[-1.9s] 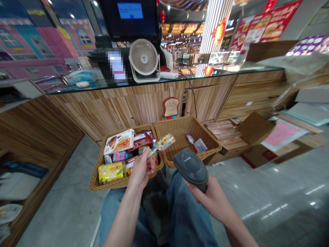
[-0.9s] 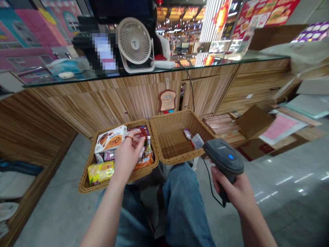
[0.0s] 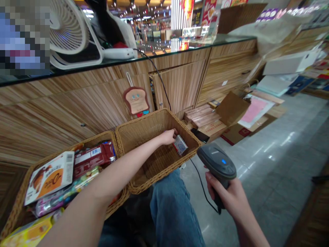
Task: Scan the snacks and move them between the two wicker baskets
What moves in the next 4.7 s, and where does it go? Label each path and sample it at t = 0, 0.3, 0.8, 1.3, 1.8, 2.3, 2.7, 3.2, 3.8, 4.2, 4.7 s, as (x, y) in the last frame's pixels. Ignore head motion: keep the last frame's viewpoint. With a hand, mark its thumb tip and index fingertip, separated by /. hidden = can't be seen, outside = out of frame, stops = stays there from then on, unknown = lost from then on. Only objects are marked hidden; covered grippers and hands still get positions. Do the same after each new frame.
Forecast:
dark gray barcode scanner: (217, 162) (214, 162) (201, 173) (174, 195) (172, 203) (178, 199) (200, 178) (203, 168) (202, 171) (200, 178) (173, 207)
small white and red chocolate box: (180, 145) (179, 148) (160, 140) (132, 153) (85, 148) (96, 152) stops
small clear pink candy bottle: (167, 140) (167, 140) (167, 140) (167, 140) (167, 140) (167, 140) (167, 140) (167, 140) (164, 144) (159, 141) (120, 174)
left hand: (174, 142)/(178, 136) (175, 144)/(176, 142) (153, 137)/(150, 135) (114, 157)/(112, 151) (56, 162)/(58, 154) (77, 147)/(71, 138) (150, 138)/(154, 126) (163, 141)/(168, 134) (159, 149)/(161, 140) (159, 145)/(157, 134) (130, 174)/(118, 159)
right hand: (205, 173)/(211, 190) (203, 173)/(208, 189) (190, 190)/(198, 202) (167, 221)/(171, 220) (164, 234)/(175, 236) (167, 230)/(185, 238) (189, 197)/(200, 211) (194, 181)/(203, 195) (194, 185)/(201, 196) (191, 195)/(200, 208) (163, 240)/outside

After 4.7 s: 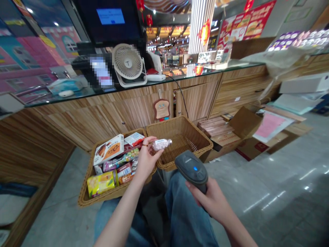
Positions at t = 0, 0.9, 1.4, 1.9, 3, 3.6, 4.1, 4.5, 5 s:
dark gray barcode scanner: (192, 169) (175, 175) (175, 176) (176, 176) hidden (181, 183) (182, 181) (177, 180) (175, 179)
small clear pink candy bottle: (161, 144) (147, 152) (149, 154) (143, 156) (118, 173) (106, 181) (106, 181) (106, 181) (109, 177)
left hand: (163, 150)/(156, 140) (149, 154)/(145, 150) (154, 159)/(144, 143) (148, 163)/(139, 148) (109, 177)/(112, 175) (112, 173)/(107, 175) (95, 177)/(93, 174) (125, 174)/(120, 168) (126, 174)/(119, 170)
right hand: (186, 183)/(191, 192) (169, 191)/(173, 195) (169, 193)/(170, 192) (170, 193)/(176, 197) unknown

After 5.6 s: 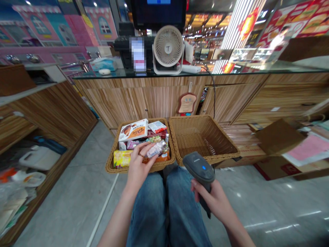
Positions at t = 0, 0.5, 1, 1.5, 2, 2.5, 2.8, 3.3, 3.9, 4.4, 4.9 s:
dark gray barcode scanner: (199, 168) (186, 163) (184, 165) (195, 165) (196, 168) (195, 170) (194, 171) (189, 170) (188, 170) (194, 171) (199, 172)
colorful candy stick packet: (152, 139) (152, 139) (152, 139) (152, 139) (152, 139) (152, 140) (155, 141) (164, 147) (164, 147) (166, 146) (184, 149)
small clear pink candy bottle: (156, 150) (168, 139) (169, 141) (187, 144) hidden hidden hidden hidden hidden hidden hidden
left hand: (156, 154)/(154, 144) (166, 146)/(164, 138) (166, 147)/(163, 138) (181, 148)/(181, 137) (149, 149)/(148, 141) (147, 145)/(146, 139) (150, 145)/(151, 140) (159, 151)/(160, 143) (157, 150)/(159, 144) (160, 149)/(160, 144) (180, 149)/(181, 142)
right hand: (192, 180)/(193, 189) (182, 175)/(182, 177) (180, 177)/(179, 176) (189, 177)/(191, 182) (190, 180)/(195, 189) (189, 182)/(195, 193) (187, 182)/(192, 191) (184, 182)/(185, 185) (183, 181)/(186, 186) (188, 183)/(191, 189) (192, 185)/(200, 198)

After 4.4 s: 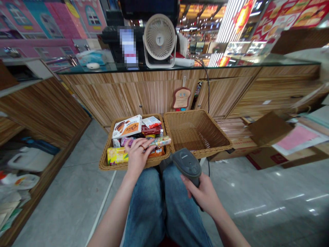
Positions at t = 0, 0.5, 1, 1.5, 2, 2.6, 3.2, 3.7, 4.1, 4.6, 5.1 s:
dark gray barcode scanner: (187, 165) (192, 165) (189, 166) (189, 166) (190, 165) (185, 166) (183, 166) (185, 167) (195, 167) (192, 168) (192, 168)
colorful candy stick packet: (160, 142) (178, 144) hidden hidden hidden hidden hidden hidden (181, 150) stops
small pink and white candy pack: (152, 144) (152, 144) (152, 144) (151, 146) (164, 143) (163, 145) (162, 145) (163, 145) (176, 144) hidden hidden
left hand: (154, 145)/(154, 140) (175, 144)/(175, 137) (155, 148)/(149, 141) (152, 150)/(151, 144) (158, 150)/(159, 143) (159, 151)/(159, 142) (156, 150)/(158, 143) (156, 150)/(158, 143) (169, 147)/(171, 141) (152, 150)/(153, 145) (154, 153)/(153, 151)
right hand: (181, 176)/(185, 182) (186, 178)/(193, 189) (182, 177)/(190, 188) (183, 178)/(191, 190) (184, 177)/(191, 189) (180, 177)/(183, 181) (179, 178)/(180, 179) (181, 178)/(183, 181) (189, 179)/(194, 188) (187, 180)/(193, 190) (186, 180)/(192, 190)

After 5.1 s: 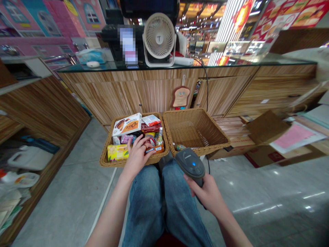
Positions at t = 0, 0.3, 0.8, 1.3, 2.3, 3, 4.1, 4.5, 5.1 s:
dark gray barcode scanner: (191, 164) (188, 164) (184, 164) (183, 163) (198, 163) (193, 164) (187, 166) (175, 171) (163, 173)
orange snack bar: (156, 149) (161, 142) (163, 144) (163, 144) (190, 136) (183, 140) stops
colorful candy stick packet: (160, 137) (160, 137) (160, 137) (160, 137) (160, 137) (161, 142) (147, 148) (142, 151) (137, 152)
left hand: (154, 150)/(153, 148) (158, 143)/(158, 142) (161, 144)/(161, 141) (160, 144)/(162, 141) (186, 135)/(188, 131) (160, 133)/(163, 126) (140, 153)/(140, 149) (129, 161)/(131, 156) (126, 162)/(125, 156)
right hand: (185, 176)/(191, 185) (183, 175)/(187, 181) (181, 175)/(180, 173) (180, 175)/(180, 174) (191, 175)/(196, 187) (188, 176)/(193, 187) (181, 178)/(184, 185) (172, 183)/(172, 182) (161, 186)/(160, 184)

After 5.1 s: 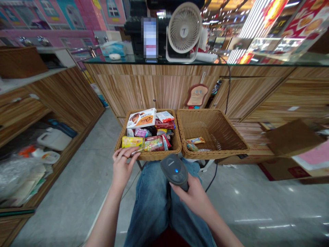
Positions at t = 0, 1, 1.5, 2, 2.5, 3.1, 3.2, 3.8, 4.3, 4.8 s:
dark gray barcode scanner: (175, 170) (187, 173) (193, 173) (186, 173) (186, 173) (188, 173) (188, 172) (183, 176) (178, 179) (184, 177)
colorful candy stick packet: (151, 145) (166, 144) (193, 144) stops
yellow snack box: (133, 143) (133, 143) (133, 143) (134, 144) (142, 143) (150, 142) (157, 139) (153, 147) stops
left hand: (139, 154)/(138, 148) (154, 151)/(154, 146) (176, 151)/(178, 142) (135, 145)/(127, 135) (139, 144)/(137, 133) (150, 144)/(150, 133) (155, 144)/(155, 135) (148, 153)/(147, 145) (146, 153)/(146, 146) (150, 154)/(149, 147)
right hand: (173, 183)/(172, 181) (182, 185)/(182, 185) (188, 186)/(189, 189) (182, 185)/(185, 191) (182, 185)/(184, 189) (183, 184)/(185, 189) (183, 185)/(186, 189) (178, 190)/(180, 195) (173, 195)/(176, 200) (179, 192)/(181, 197)

